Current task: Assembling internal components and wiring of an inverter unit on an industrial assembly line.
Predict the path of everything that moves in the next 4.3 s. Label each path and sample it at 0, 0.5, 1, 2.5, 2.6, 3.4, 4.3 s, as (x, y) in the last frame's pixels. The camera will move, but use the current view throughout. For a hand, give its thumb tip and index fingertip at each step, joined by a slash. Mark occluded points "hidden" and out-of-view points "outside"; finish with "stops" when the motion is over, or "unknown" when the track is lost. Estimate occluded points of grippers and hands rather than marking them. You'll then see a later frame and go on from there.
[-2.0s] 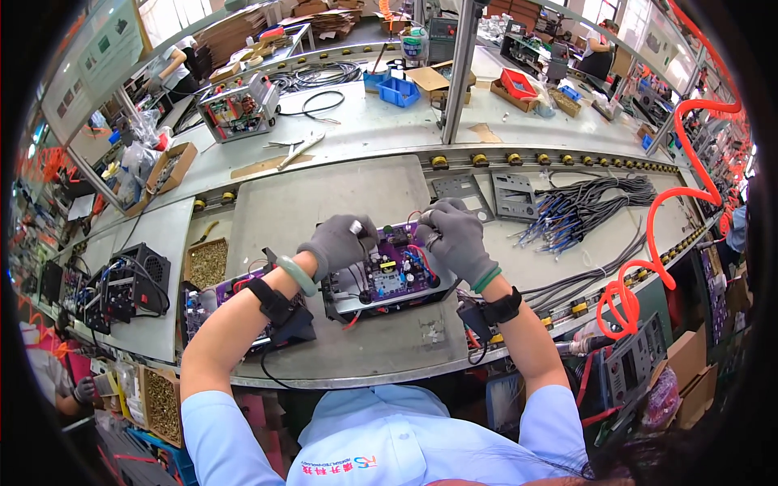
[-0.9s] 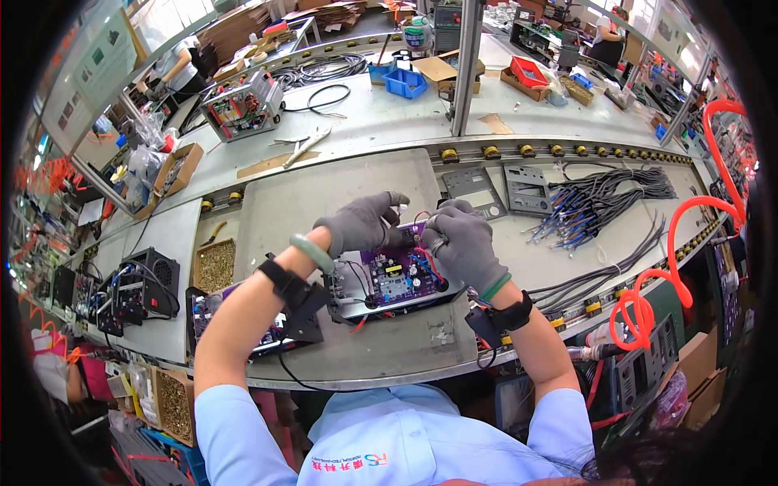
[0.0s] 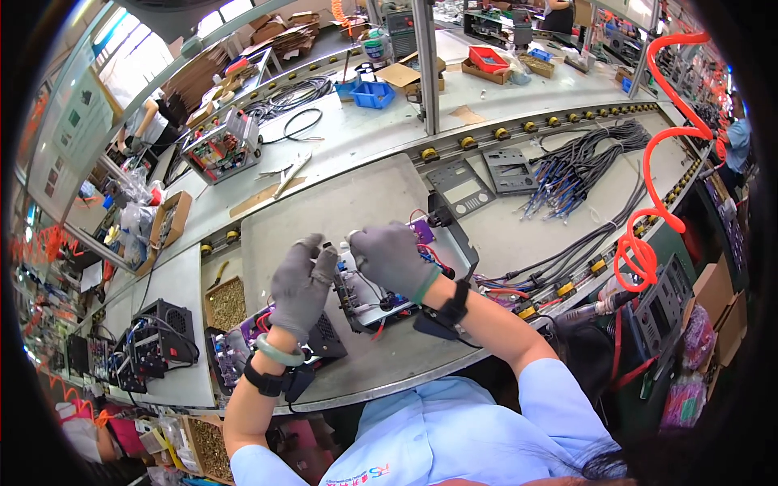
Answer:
red wire with purple terminals: hidden hidden hidden hidden hidden (470, 278) (391, 323)
red wire with purple terminals: hidden hidden hidden hidden hidden (476, 295) (435, 250)
left hand: (336, 252)/(327, 245) (343, 279)/(328, 288) (345, 282)/(331, 291) (316, 288)/(306, 293) (314, 289)/(305, 294) (320, 284)/(304, 292) (405, 335)/(412, 334)
right hand: (359, 253)/(357, 251) (360, 258)/(358, 257) (366, 257)/(362, 257) (495, 236)/(496, 235) (494, 253)/(495, 253) (486, 290)/(486, 284) (422, 286)/(418, 279)

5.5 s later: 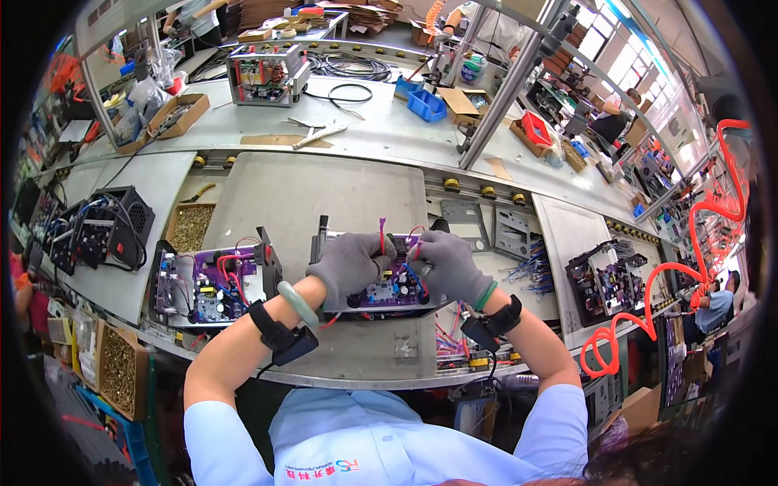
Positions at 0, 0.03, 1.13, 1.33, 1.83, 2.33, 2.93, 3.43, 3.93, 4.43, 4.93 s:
red wire with purple terminals: (382, 238) (381, 237) (387, 249) (385, 252) (387, 250) (388, 251) (395, 255) (397, 249) (383, 243) (371, 238) (388, 244)
red wire with purple terminals: (412, 258) (412, 257) (417, 248) (412, 251) (413, 247) (403, 257) (424, 280) (411, 271) (406, 263) (426, 270) (426, 234)
left hand: (384, 259)/(388, 255) (384, 259)/(388, 256) (389, 272)/(394, 266) (388, 273)/(390, 269) (391, 273)/(390, 270) (392, 271)/(386, 267) (392, 272)/(389, 270) (390, 265)/(387, 263) (391, 259)/(390, 256) (384, 259)/(386, 257) (395, 261)/(395, 260)

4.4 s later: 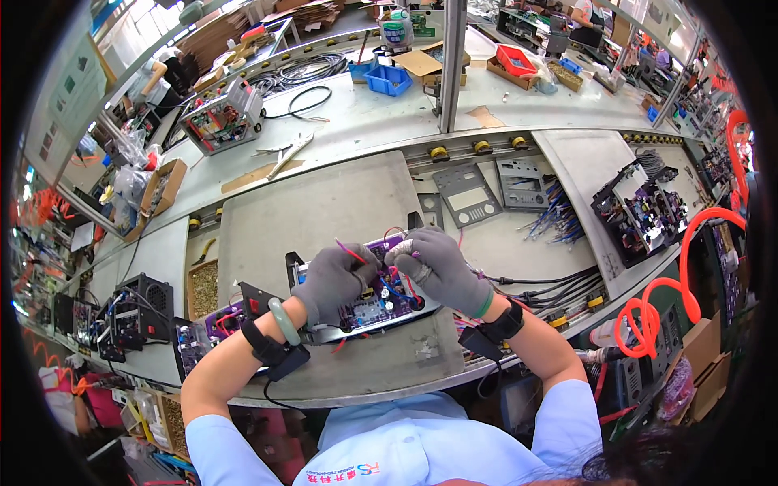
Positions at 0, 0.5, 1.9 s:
red wire with purple terminals: (353, 254) (369, 256) (402, 235)
red wire with purple terminals: (407, 279) (395, 241) (412, 233)
left hand: (372, 270)/(375, 267) (382, 272)/(383, 269) (422, 250)/(423, 246)
right hand: (396, 262)/(396, 260) (394, 263)/(395, 260) (427, 236)/(428, 225)

